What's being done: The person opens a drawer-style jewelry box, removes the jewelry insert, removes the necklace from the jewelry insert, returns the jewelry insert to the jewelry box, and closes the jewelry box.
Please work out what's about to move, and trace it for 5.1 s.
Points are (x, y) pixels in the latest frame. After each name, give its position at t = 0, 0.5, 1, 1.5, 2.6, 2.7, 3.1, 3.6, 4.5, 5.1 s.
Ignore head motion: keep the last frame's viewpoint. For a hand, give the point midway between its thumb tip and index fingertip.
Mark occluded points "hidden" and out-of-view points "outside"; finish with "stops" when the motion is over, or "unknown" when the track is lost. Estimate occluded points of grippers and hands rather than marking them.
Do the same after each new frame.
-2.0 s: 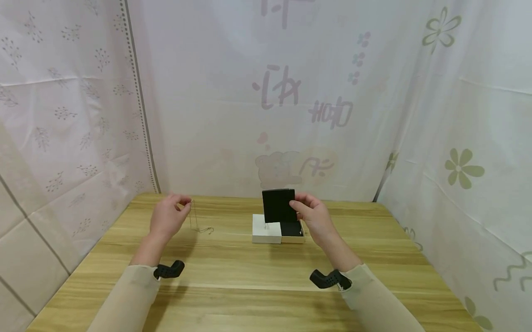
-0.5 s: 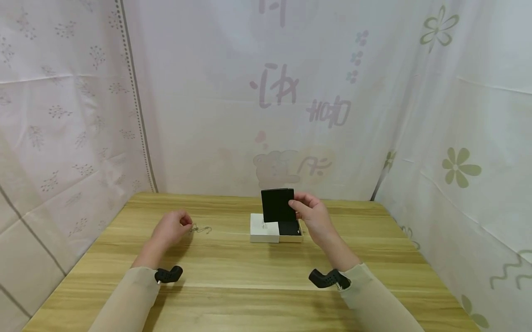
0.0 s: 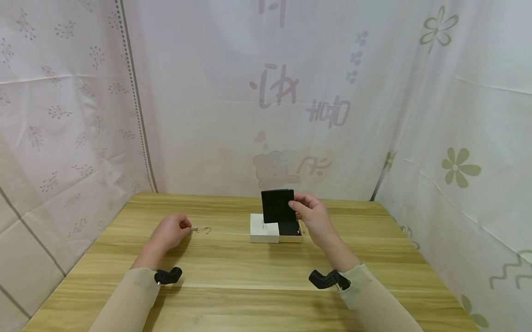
left hand: (200, 229) (199, 229) (206, 218) (216, 217) (253, 229) (256, 229) (265, 231) stops

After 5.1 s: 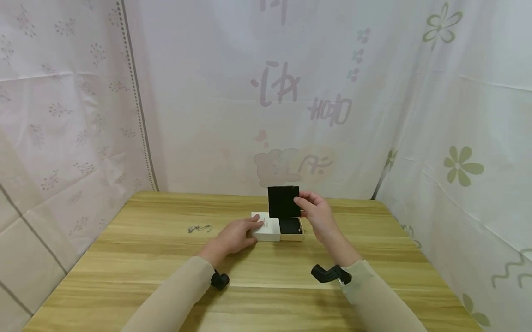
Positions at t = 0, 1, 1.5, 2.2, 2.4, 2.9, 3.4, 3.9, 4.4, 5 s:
black square jewelry insert: (283, 202) (293, 206) (293, 212) (293, 217) (292, 219) (291, 220) (291, 221) stops
right hand: (304, 198) (312, 201) (312, 206) (312, 213) (311, 214) (310, 217) (311, 216) (306, 217) (307, 221) (304, 225)

